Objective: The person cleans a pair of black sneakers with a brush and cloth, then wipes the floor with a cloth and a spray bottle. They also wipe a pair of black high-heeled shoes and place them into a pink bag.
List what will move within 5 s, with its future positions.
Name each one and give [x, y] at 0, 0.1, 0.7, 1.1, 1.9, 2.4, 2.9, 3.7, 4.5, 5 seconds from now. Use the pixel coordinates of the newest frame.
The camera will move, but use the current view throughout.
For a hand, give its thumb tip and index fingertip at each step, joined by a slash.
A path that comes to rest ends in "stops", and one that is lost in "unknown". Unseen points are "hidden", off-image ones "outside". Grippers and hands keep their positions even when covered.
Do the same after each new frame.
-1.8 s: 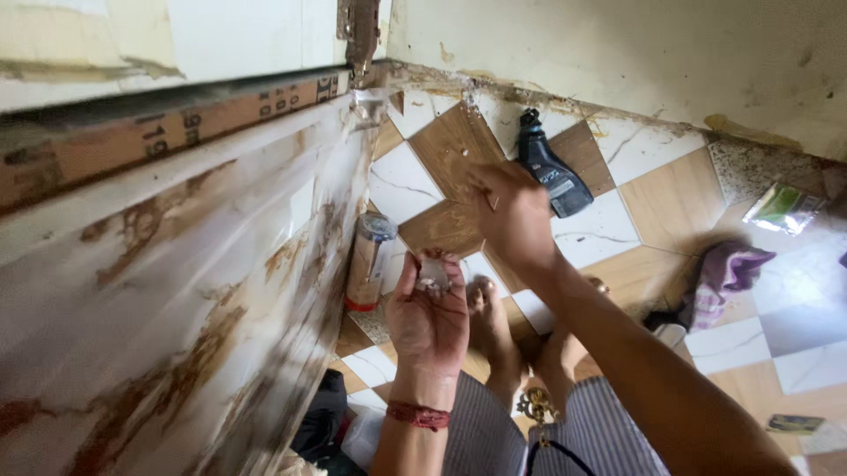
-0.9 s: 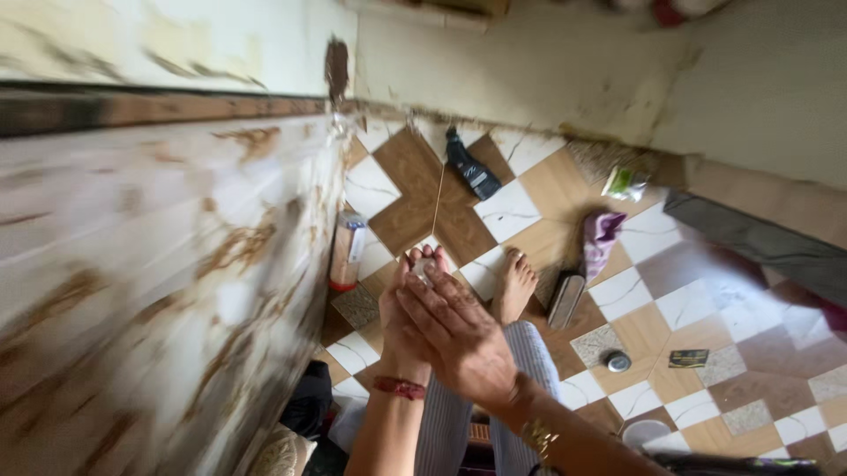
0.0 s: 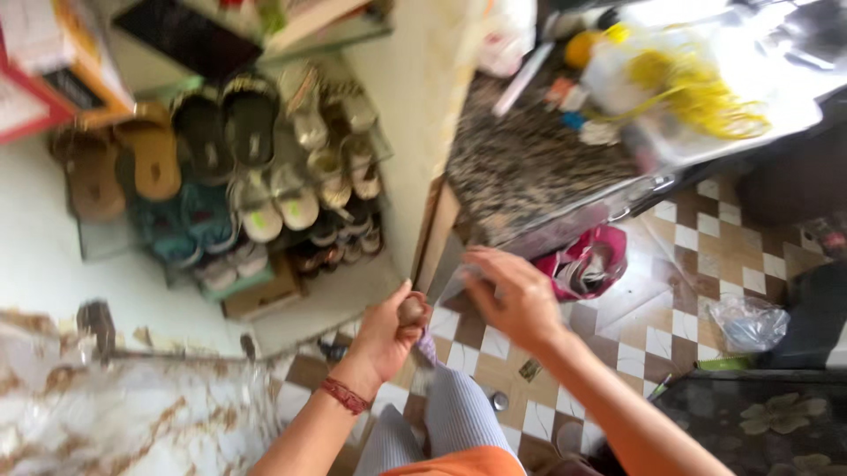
white translucent crystal lump: [412, 311] [461, 293] [633, 182] [617, 193] hidden hidden hidden hidden hidden hidden
clear plastic box lid: [701, 93] [701, 93] [701, 93] [696, 112] [785, 78] [737, 98] [665, 46] hidden hidden hidden
left hand: [402, 285]/[415, 302] [454, 270]/[469, 284] [621, 161]/[639, 169] [614, 173]/[627, 178] [757, 147]/[757, 121] [686, 252]/[695, 230] [515, 263]/[505, 236] [313, 322]/[315, 320] [335, 366]/[330, 367] [343, 333]/[333, 348]
right hand: [466, 280]/[469, 261] [568, 244]/[574, 228] [703, 172]/[712, 139] [702, 148]/[719, 126] [766, 91]/[786, 93] [675, 163]/[685, 137] [661, 135]/[671, 119] [325, 281]/[331, 281] [363, 350]/[371, 346] [401, 329]/[400, 322]

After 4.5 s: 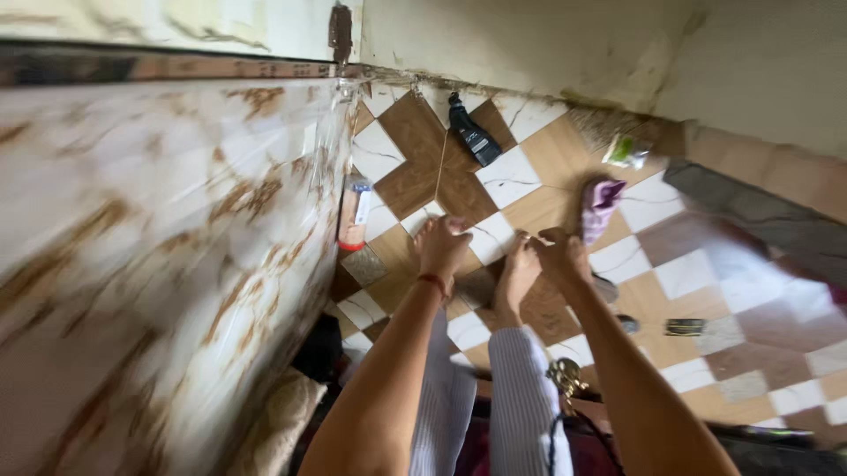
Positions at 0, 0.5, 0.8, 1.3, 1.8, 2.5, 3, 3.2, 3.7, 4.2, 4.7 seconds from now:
black shoe polish bottle: [472, 134] [472, 134] [481, 152] [521, 216] hidden hidden hidden hidden hidden [708, 383] [558, 219]
green and white packet: [626, 152] [626, 152] [611, 163] [586, 205] hidden hidden hidden hidden hidden hidden hidden
purple cloth: [600, 208] [600, 208] [600, 208] [600, 208] [600, 208] [600, 208] [600, 208] [600, 208] [600, 208] [600, 208] [616, 191]
left hand: [471, 233]/[458, 221] [491, 145]/[457, 151] [495, 159]/[464, 152] [523, 207]/[533, 215] unknown
right hand: [530, 242]/[541, 236] [576, 205]/[584, 192] [614, 177]/[624, 169] [576, 218]/[583, 209] unknown

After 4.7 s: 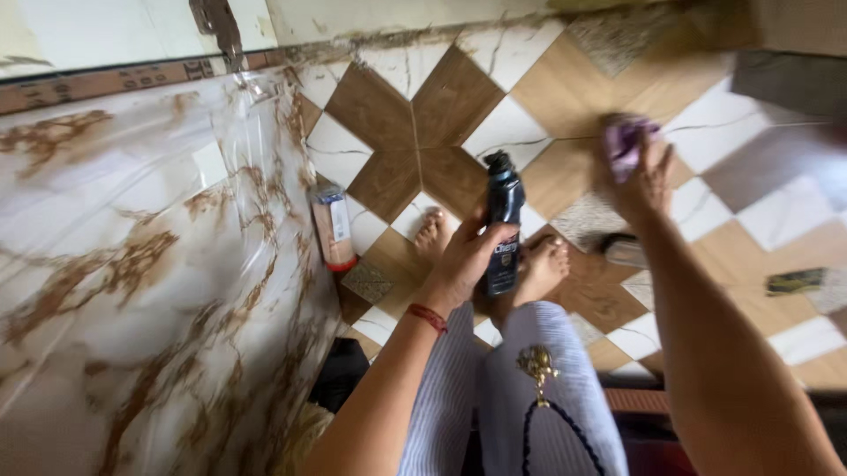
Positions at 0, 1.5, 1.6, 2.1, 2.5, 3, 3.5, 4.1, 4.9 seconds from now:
black shoe polish bottle: [503, 225] [465, 419] [445, 366] outside [448, 346] [396, 119] [356, 1] [337, 15] [319, 36]
purple cloth: [626, 143] [503, 449] outside outside [695, 430] outside outside outside [306, 43]
left hand: [511, 231]/[511, 208] [477, 443]/[529, 361] [464, 408]/[497, 319] outside/[559, 318] [416, 313]/[432, 251] [410, 129]/[410, 119] [369, 18]/outside [353, 30]/[347, 21] [333, 47]/[315, 33]
right hand: [599, 181]/[629, 131] [541, 474]/[514, 421] outside/[515, 465] outside/[594, 449] [689, 392]/[661, 352] outside [455, 40]/outside [430, 12]/outside [348, 16]/[324, 8]

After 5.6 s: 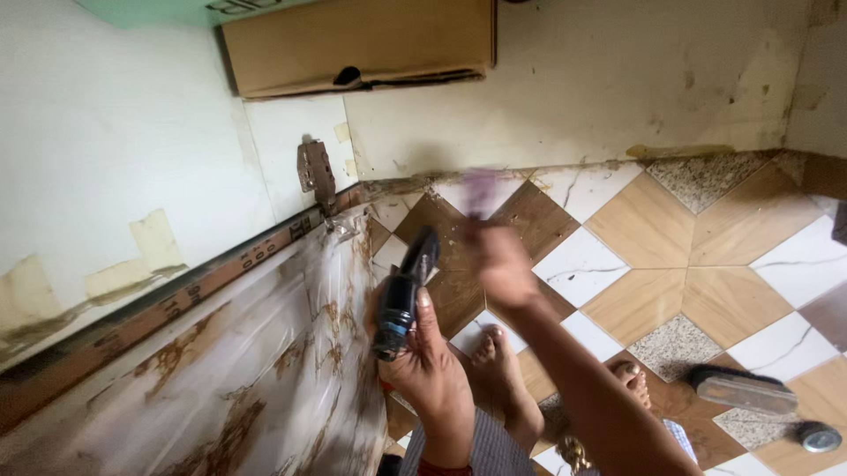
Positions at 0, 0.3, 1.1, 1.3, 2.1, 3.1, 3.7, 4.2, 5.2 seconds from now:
black shoe polish bottle: [405, 291] [400, 297] [437, 314] [451, 320] [473, 310] [534, 316] [561, 324] [590, 332] outside
purple cloth: [479, 193] [391, 206] [464, 195] [636, 233] [463, 242] [721, 267] [751, 196] [784, 282] [791, 332]
left hand: [420, 300]/[393, 282] [409, 313]/[382, 295] [452, 331]/[418, 308] [466, 331]/[433, 309] [485, 324]/[466, 303] [546, 340]/[532, 319] [566, 348]/[567, 357] [599, 358]/[595, 365] [600, 373]/[551, 300]
right hand: [481, 240]/[473, 228] [405, 244]/[386, 219] [489, 207]/[485, 194] [601, 227]/[618, 212] [463, 269]/[467, 262] [696, 277]/[687, 266] [726, 214]/[729, 205] [749, 274]/[773, 262] [836, 90]/[846, 96]

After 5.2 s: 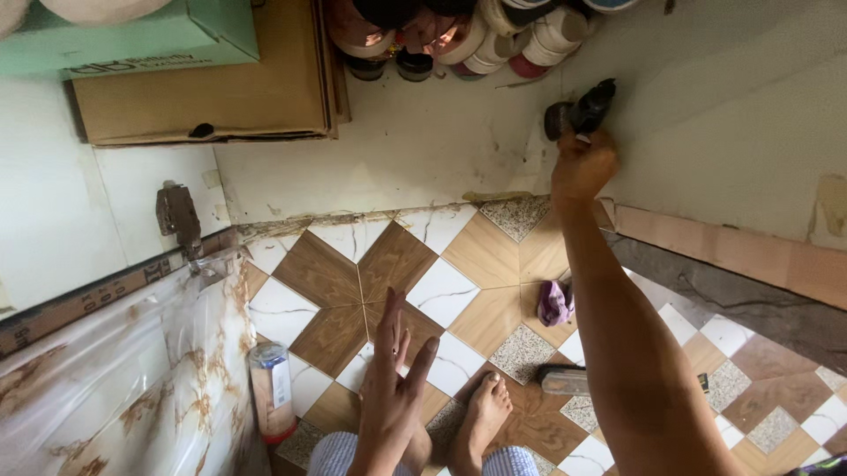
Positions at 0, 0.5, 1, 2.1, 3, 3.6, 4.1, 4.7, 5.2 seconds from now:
black shoe polish bottle: [580, 114] [569, 111] hidden hidden hidden hidden hidden hidden [542, 108]
purple cloth: [556, 301] [556, 301] [556, 301] [556, 301] [556, 301] [577, 298] [358, 360] [392, 350] [326, 379]
wooden shoe brush: [566, 381] [566, 381] [593, 379] [493, 295] stops
round black polish tin: [646, 392] [646, 392] [646, 392] [647, 392] [431, 383] [403, 360] [396, 357] stops
left hand: [431, 342]/[392, 293] [444, 344]/[416, 295] [522, 398]/[500, 344] [490, 394]/[474, 362] [424, 383]/[428, 356] [372, 366]/[388, 338] [396, 382]/[392, 377] [361, 376]/[358, 340] [333, 369]/[353, 342]
right hand: [566, 129]/[572, 133] [566, 121]/[578, 114] [577, 386]/[587, 354] [623, 388]/[659, 393] [486, 373]/[513, 332] [552, 292]/[570, 283] [373, 383]/[364, 354] [419, 333]/[398, 316] [368, 365]/[361, 335]

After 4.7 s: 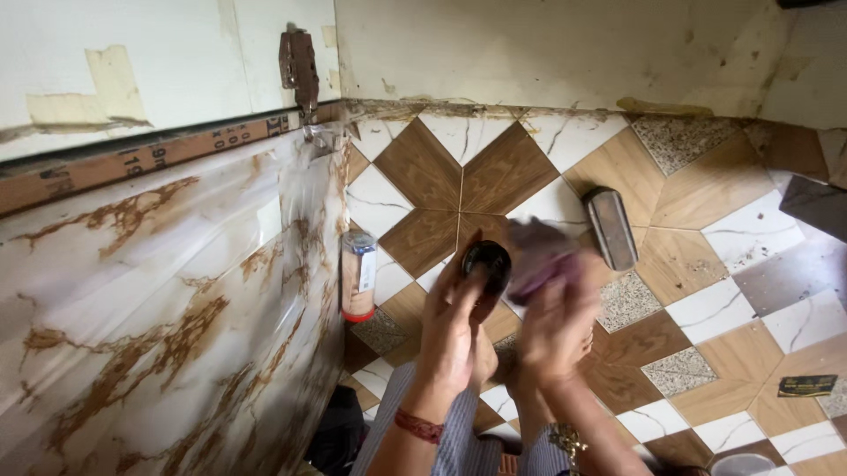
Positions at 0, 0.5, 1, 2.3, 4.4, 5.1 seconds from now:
purple cloth: [543, 259] [477, 274] [533, 213] [530, 192] [637, 172] [308, 295]
round black polish tin: [486, 268] [486, 268] [487, 267] [734, 26] [734, 26] hidden
clear jar with red cap: [359, 275] [359, 275] [359, 275] [359, 275] [359, 275] [360, 252]
left hand: [481, 282]/[476, 243] [450, 267]/[467, 244] [487, 272]/[485, 241] [517, 242]/[527, 222] [454, 278]/[449, 255] [323, 301]/[316, 281]
right hand: [557, 249]/[535, 225] [501, 271]/[499, 236] [538, 239]/[545, 206] [600, 199]/[647, 178] [579, 174]/[584, 151] [372, 268]/[370, 240]

